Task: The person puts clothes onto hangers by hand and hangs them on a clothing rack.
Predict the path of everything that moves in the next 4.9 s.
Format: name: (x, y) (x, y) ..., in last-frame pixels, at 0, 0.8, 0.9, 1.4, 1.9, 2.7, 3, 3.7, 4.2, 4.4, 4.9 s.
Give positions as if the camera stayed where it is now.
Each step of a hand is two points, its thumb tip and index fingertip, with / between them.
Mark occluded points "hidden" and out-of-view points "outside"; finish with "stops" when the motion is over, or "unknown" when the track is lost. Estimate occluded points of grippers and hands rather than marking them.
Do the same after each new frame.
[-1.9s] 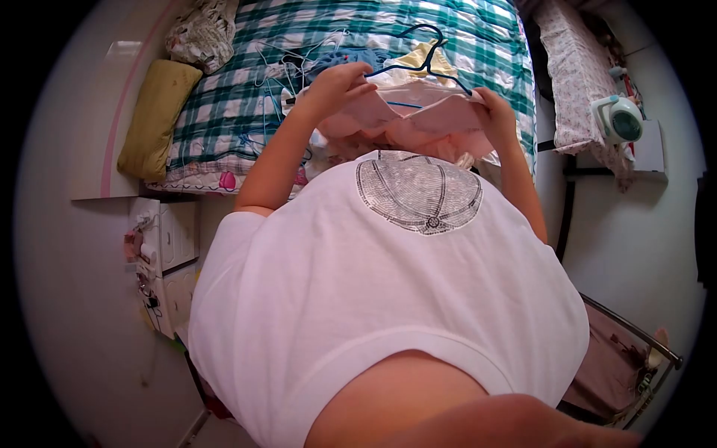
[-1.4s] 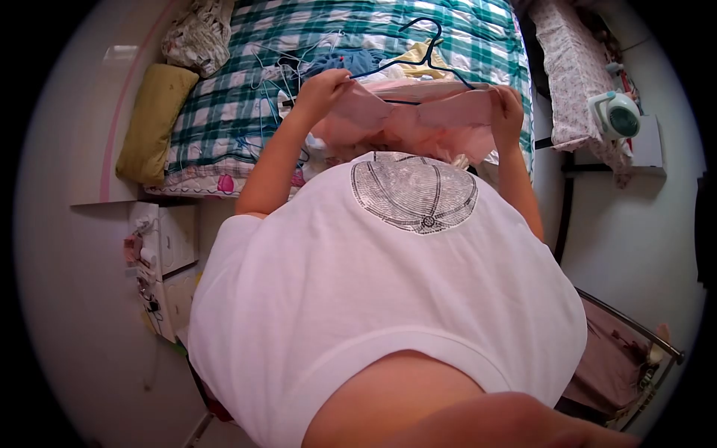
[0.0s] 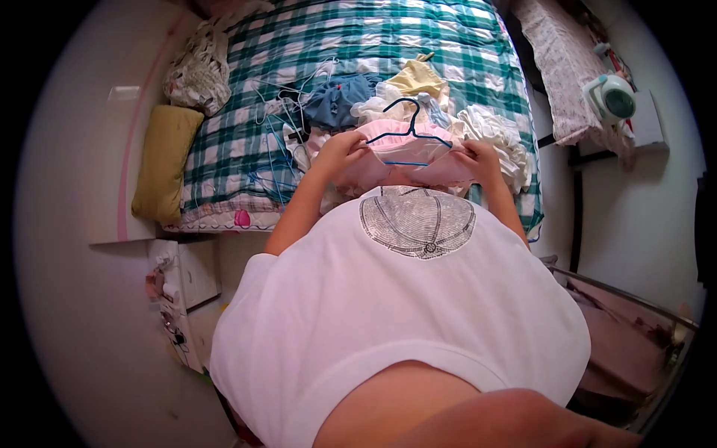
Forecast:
pink ruffled top: (406, 164) (424, 185) (433, 198) (505, 310) (496, 404) (505, 435) (511, 438) outside outside outside outside
blue plastic hanger: (409, 134) (454, 174) (468, 190) (553, 331) (527, 436) (528, 446) outside outside outside outside outside
left hand: (365, 152)/(364, 140) (410, 159)/(412, 153) (426, 170)/(429, 164) (500, 279)/(511, 249) (527, 384)/(536, 377) (540, 435)/(543, 434) (542, 442)/(545, 442) outside outside outside outside
right hand: (454, 154)/(467, 155) (476, 217)/(482, 223) (485, 233)/(490, 240) (531, 378)/(531, 377) outside outside outside outside outside outside outside

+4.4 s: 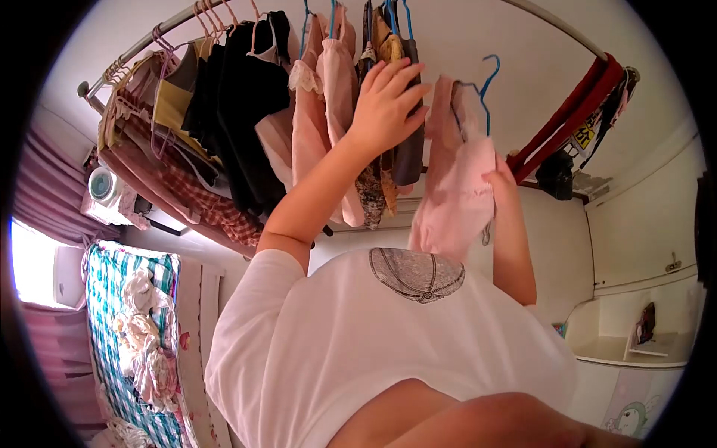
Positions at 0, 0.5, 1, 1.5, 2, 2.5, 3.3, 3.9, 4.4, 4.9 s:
pink ruffled top: (456, 185) (440, 102) (418, 108) (402, 133) (401, 112) (401, 112) hidden hidden hidden hidden
blue plastic hanger: (481, 96) outside (420, 4) (417, 4) (417, 9) (417, 9) hidden hidden hidden hidden
left hand: (423, 103)/(428, 87) (403, 95)/(408, 75) (383, 94)/(393, 72) (379, 117)/(384, 83) (380, 191)/(368, 159) (269, 320)/(241, 310) (195, 413)/(178, 417) (135, 383)/(124, 385) (126, 387)/(118, 388) (148, 406)/(144, 405)
right hand: (485, 174)/(479, 144) (446, 58)/(440, 36) (411, 51)/(405, 36) (393, 80)/(411, 55) (364, 184)/(370, 153) (261, 311)/(241, 285) unknown

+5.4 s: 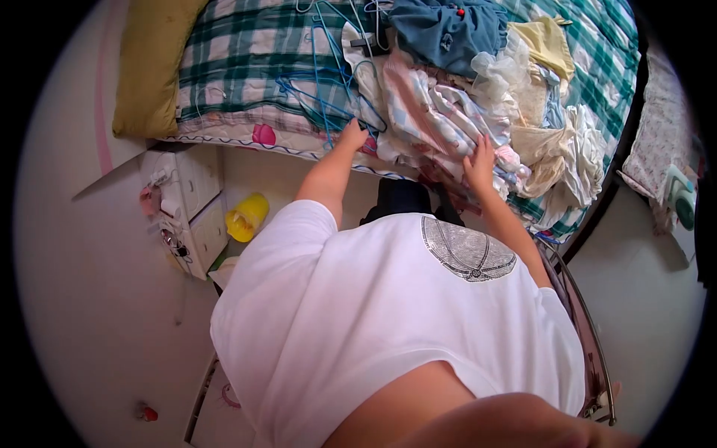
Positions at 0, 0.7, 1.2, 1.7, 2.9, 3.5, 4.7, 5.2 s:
thin teal hanger: (363, 99) (360, 87) (440, 69) (545, 156) (568, 139) (552, 114) (611, 178) (634, 240)
white frilly garment with black bows: (500, 81) (500, 81) (500, 81) (500, 81) (500, 81) (507, 76) (580, 165) (555, 159)
left hand: (368, 130)/(357, 120) (363, 108)/(359, 104) (437, 95)/(434, 97) (498, 181)/(489, 174) (487, 117)/(489, 104) (496, 94)/(489, 87) (612, 198)/(612, 163) (490, 107)/(491, 83)
right hand: (468, 157)/(480, 135) (462, 151)/(471, 131) (466, 148)/(470, 132) (527, 157)/(563, 148) (557, 149)/(554, 144) (539, 135)/(539, 132) (609, 162)/(610, 155) (621, 231)/(624, 225)

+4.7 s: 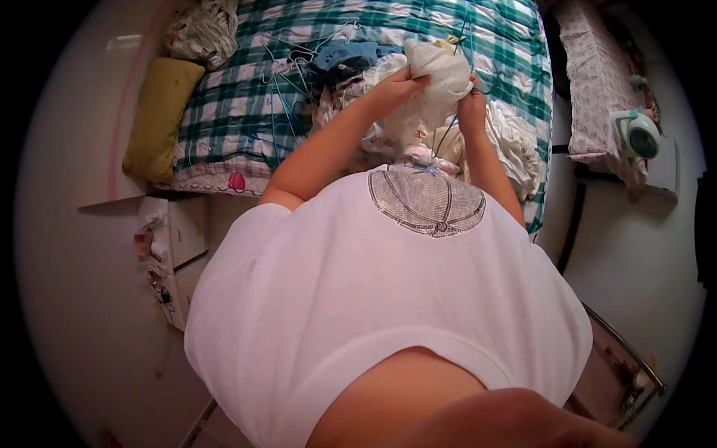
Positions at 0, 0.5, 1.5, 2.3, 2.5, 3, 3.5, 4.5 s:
thin teal hanger: (463, 90) (504, 108) (482, 96) (478, 132) (449, 110) (460, 117) (453, 143) (453, 125)
white frilly garment with black bows: (428, 95) (441, 124) (432, 127) (410, 129) (403, 137) (408, 140) (404, 139) (415, 152)
left hand: (431, 79)/(433, 68) (391, 118)/(388, 100) (426, 87)/(423, 67) (404, 79)/(417, 77) (422, 87)/(429, 77) (390, 105)/(391, 89) (387, 106)/(374, 93) (400, 123)/(397, 118)
right hand: (459, 82)/(455, 77) (499, 119)/(498, 113) (470, 102)/(469, 93) (462, 122)/(471, 105) (429, 118)/(435, 100) (453, 121)/(458, 109) (441, 166)/(446, 160) (447, 149)/(449, 147)

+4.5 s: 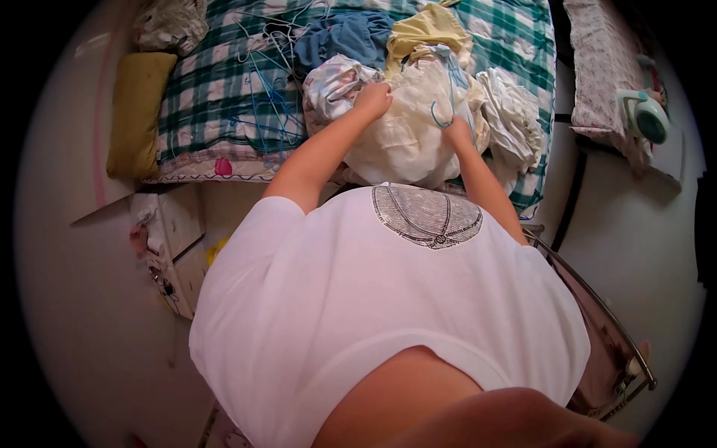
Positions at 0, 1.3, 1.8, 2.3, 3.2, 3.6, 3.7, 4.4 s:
thin teal hanger: (450, 99) (454, 81) (475, 105) (449, 108) (502, 138) (470, 142) (463, 130) (426, 101)
white frilly garment with black bows: (409, 129) (408, 130) (412, 125) (403, 147) (427, 137) (388, 136) (387, 137) (376, 149)
left hand: (391, 99)/(388, 93) (369, 120)/(374, 115) (403, 101)/(401, 92) (425, 103)/(435, 88) (385, 109)/(382, 101) (337, 79)/(341, 67) (337, 83)/(339, 71) (349, 100)/(354, 85)
right hand: (443, 125)/(446, 122) (445, 100)/(445, 96) (464, 82)/(460, 80) (431, 104)/(438, 86) (502, 115)/(498, 112) (452, 127)/(456, 120) (442, 127)/(446, 119) (407, 131)/(416, 109)

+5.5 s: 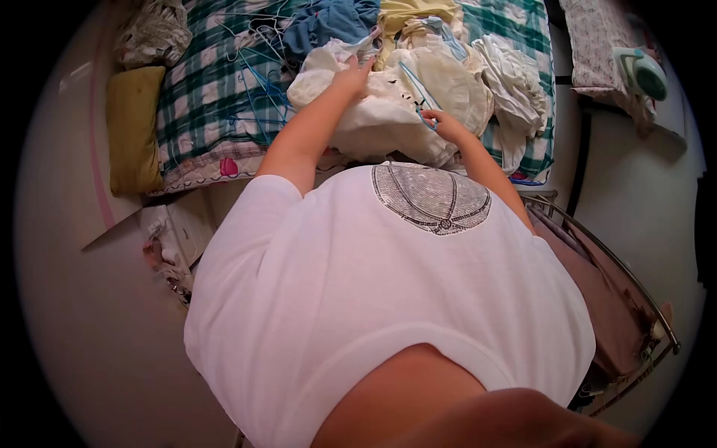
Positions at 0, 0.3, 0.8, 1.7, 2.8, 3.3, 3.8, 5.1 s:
thin teal hanger: (419, 92) (428, 75) (430, 63) (420, 72) (424, 81) (448, 107) (434, 90) (431, 65)
white frilly garment with black bows: (390, 110) (392, 105) (378, 99) (386, 105) (378, 108) (395, 117) (387, 114) (383, 120)
left hand: (364, 87)/(367, 67) (357, 91)/(361, 88) (341, 57)/(345, 54) (344, 85)/(336, 84) (339, 114)/(339, 111) (365, 106)/(361, 99) (333, 111)/(331, 105) (382, 70)/(389, 59)
right hand: (423, 122)/(419, 114) (427, 103)/(427, 94) (427, 67)/(430, 56) (423, 99)/(423, 99) (419, 104)/(417, 96) (446, 133)/(447, 121) (445, 114)/(439, 109) (410, 68)/(407, 63)

